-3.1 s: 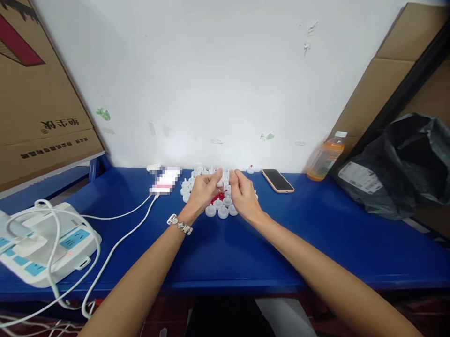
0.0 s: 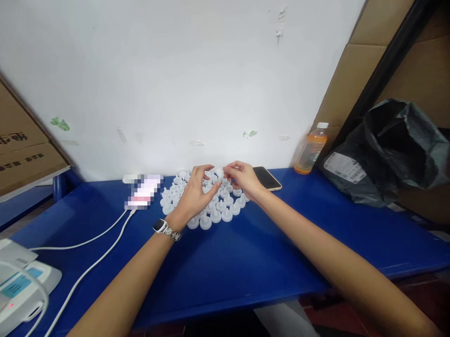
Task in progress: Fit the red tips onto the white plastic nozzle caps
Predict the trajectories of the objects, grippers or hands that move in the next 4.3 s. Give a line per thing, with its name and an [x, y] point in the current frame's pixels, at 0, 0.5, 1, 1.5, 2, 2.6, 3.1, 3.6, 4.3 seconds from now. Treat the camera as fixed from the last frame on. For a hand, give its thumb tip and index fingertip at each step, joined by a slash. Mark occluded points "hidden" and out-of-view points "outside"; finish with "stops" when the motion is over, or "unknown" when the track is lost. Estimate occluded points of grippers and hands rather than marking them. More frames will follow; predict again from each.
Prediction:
white plastic nozzle cap: [219, 174] [209, 188] [175, 180] [190, 188] [186, 185] hidden hidden hidden hidden
left hand: [219, 183]/[214, 168] [212, 196]/[215, 182] [173, 167]/[181, 188] [193, 193]/[193, 189] [181, 181]/[186, 193] [192, 190]/[190, 193] stops
right hand: [223, 167]/[227, 169] [208, 177]/[217, 188] [212, 167]/[218, 183] [197, 190]/[199, 189] [193, 197]/[198, 195] [200, 193]/[198, 194] [204, 194]/[197, 195] [204, 192]/[199, 194] [200, 191]/[194, 193]

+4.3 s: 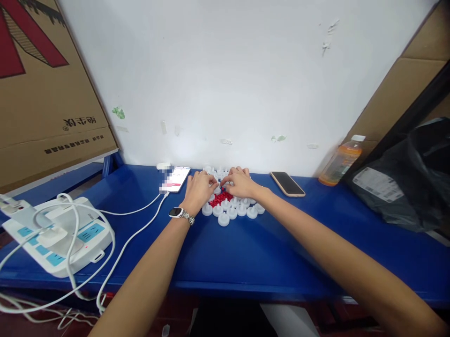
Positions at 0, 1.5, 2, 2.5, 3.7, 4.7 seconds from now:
left hand: [218, 183]/[216, 186] [222, 180]/[221, 178] [231, 215]/[228, 187] [223, 203]/[225, 203] [227, 199]/[227, 194] [223, 206]/[225, 195]
right hand: [227, 186]/[220, 186] [234, 183]/[233, 180] [232, 195]/[227, 186] [232, 196]/[227, 195] [229, 185]/[230, 187] [227, 190]/[225, 193]

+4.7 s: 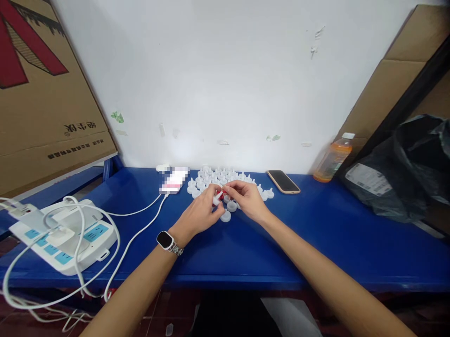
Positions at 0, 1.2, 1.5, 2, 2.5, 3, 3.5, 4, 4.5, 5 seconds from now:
white plastic nozzle cap: [217, 199] [206, 196] [210, 205] hidden hidden hidden hidden hidden hidden hidden
white plastic nozzle cap: hidden hidden hidden [205, 196] [213, 193] [214, 198] [212, 195] [195, 193] hidden hidden
left hand: [222, 204]/[223, 193] [217, 200]/[214, 196] [216, 206]/[213, 203] [208, 193]/[209, 196] [218, 192]/[217, 198] [221, 199]/[218, 190] [223, 199]/[218, 188] [201, 191]/[200, 189] [204, 187]/[204, 189] [204, 183]/[211, 187]
right hand: [225, 188]/[223, 191] [242, 198]/[248, 201] [237, 205]/[240, 205] [216, 201]/[219, 201] [222, 188]/[222, 190] [217, 192]/[223, 195] [213, 194]/[221, 198] [219, 202]/[218, 204] [216, 199]/[217, 199] [214, 201]/[215, 202]

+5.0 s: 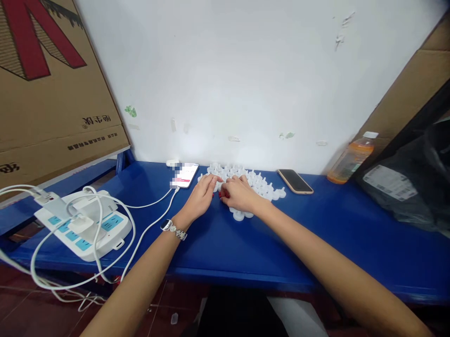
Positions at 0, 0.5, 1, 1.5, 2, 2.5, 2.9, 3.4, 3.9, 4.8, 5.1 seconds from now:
white plastic nozzle cap: hidden [200, 186] [211, 188] [222, 192] [219, 185] [202, 188] hidden hidden hidden hidden hidden
white plastic nozzle cap: hidden hidden hidden hidden hidden hidden hidden [217, 183] [224, 191] [198, 181] hidden
left hand: [217, 179]/[223, 183] [207, 187]/[204, 190] [218, 188]/[216, 190] [230, 194]/[227, 184] [225, 193]/[223, 178] [207, 187]/[207, 187] [214, 179]/[215, 178] [221, 180]/[221, 188] [231, 193]/[226, 196] [203, 177]/[204, 177] [207, 184]/[207, 184]
right hand: [225, 197]/[226, 198] [210, 194]/[214, 193] [226, 180]/[228, 183] [225, 184]/[229, 187] [222, 176]/[230, 180] [212, 192]/[213, 191] [223, 196]/[226, 194] [230, 183]/[231, 183] [228, 179]/[233, 186] [214, 177]/[213, 179] [212, 180]/[210, 180]

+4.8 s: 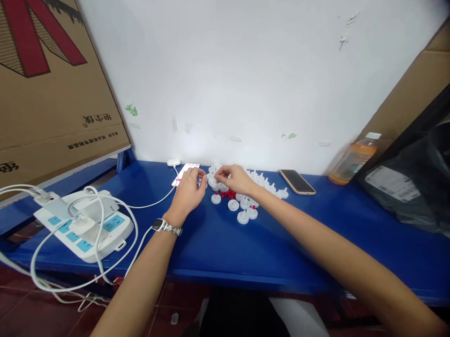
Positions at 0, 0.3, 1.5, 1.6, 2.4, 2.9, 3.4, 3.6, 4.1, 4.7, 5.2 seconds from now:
white plastic nozzle cap: hidden hidden [221, 186] [221, 186] [226, 184] [228, 186] [216, 197] [215, 197] stops
white plastic nozzle cap: hidden hidden hidden hidden hidden hidden hidden hidden hidden [204, 183] [220, 186]
small red tip: hidden hidden hidden hidden [234, 177] [233, 181] [218, 191] [215, 192] stops
left hand: [206, 177]/[207, 177] [209, 184]/[210, 184] [226, 188]/[226, 183] [226, 188]/[226, 184] [230, 189]/[228, 184] [232, 190]/[233, 183] [220, 192]/[216, 192] [216, 192]/[214, 194] [213, 193]/[213, 194] [213, 183]/[210, 176] [227, 190]/[226, 183]
right hand: [217, 177]/[216, 179] [215, 180]/[212, 180] [231, 195]/[233, 195] [231, 194]/[233, 196] [234, 178]/[232, 178] [233, 178]/[237, 182] [229, 175]/[230, 177] [227, 179]/[227, 179] [218, 181]/[217, 181] [215, 172]/[216, 173] [235, 199]/[239, 199]

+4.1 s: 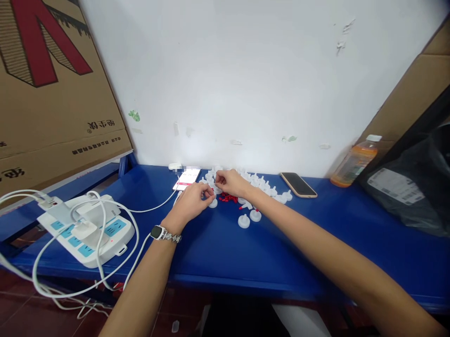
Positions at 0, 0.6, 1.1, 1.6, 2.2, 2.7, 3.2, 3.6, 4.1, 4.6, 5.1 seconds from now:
white plastic nozzle cap: hidden [205, 187] [221, 190] [220, 191] [228, 188] [229, 189] [204, 186] hidden hidden hidden hidden
left hand: [214, 197]/[214, 198] [214, 187]/[211, 180] [227, 194]/[227, 187] [226, 194]/[225, 188] [233, 194]/[232, 186] [234, 195]/[235, 183] [208, 181]/[209, 181] [211, 186]/[211, 188] [208, 185]/[208, 187] [216, 187]/[214, 178] [200, 188]/[199, 184]
right hand: [219, 185]/[218, 185] [216, 175]/[217, 177] [236, 203]/[240, 203] [231, 198]/[232, 199] [236, 183]/[238, 185] [233, 184]/[238, 186] [219, 176]/[221, 177] [216, 185]/[218, 181] [215, 174]/[214, 174] [216, 176]/[216, 177] [213, 181]/[212, 183]

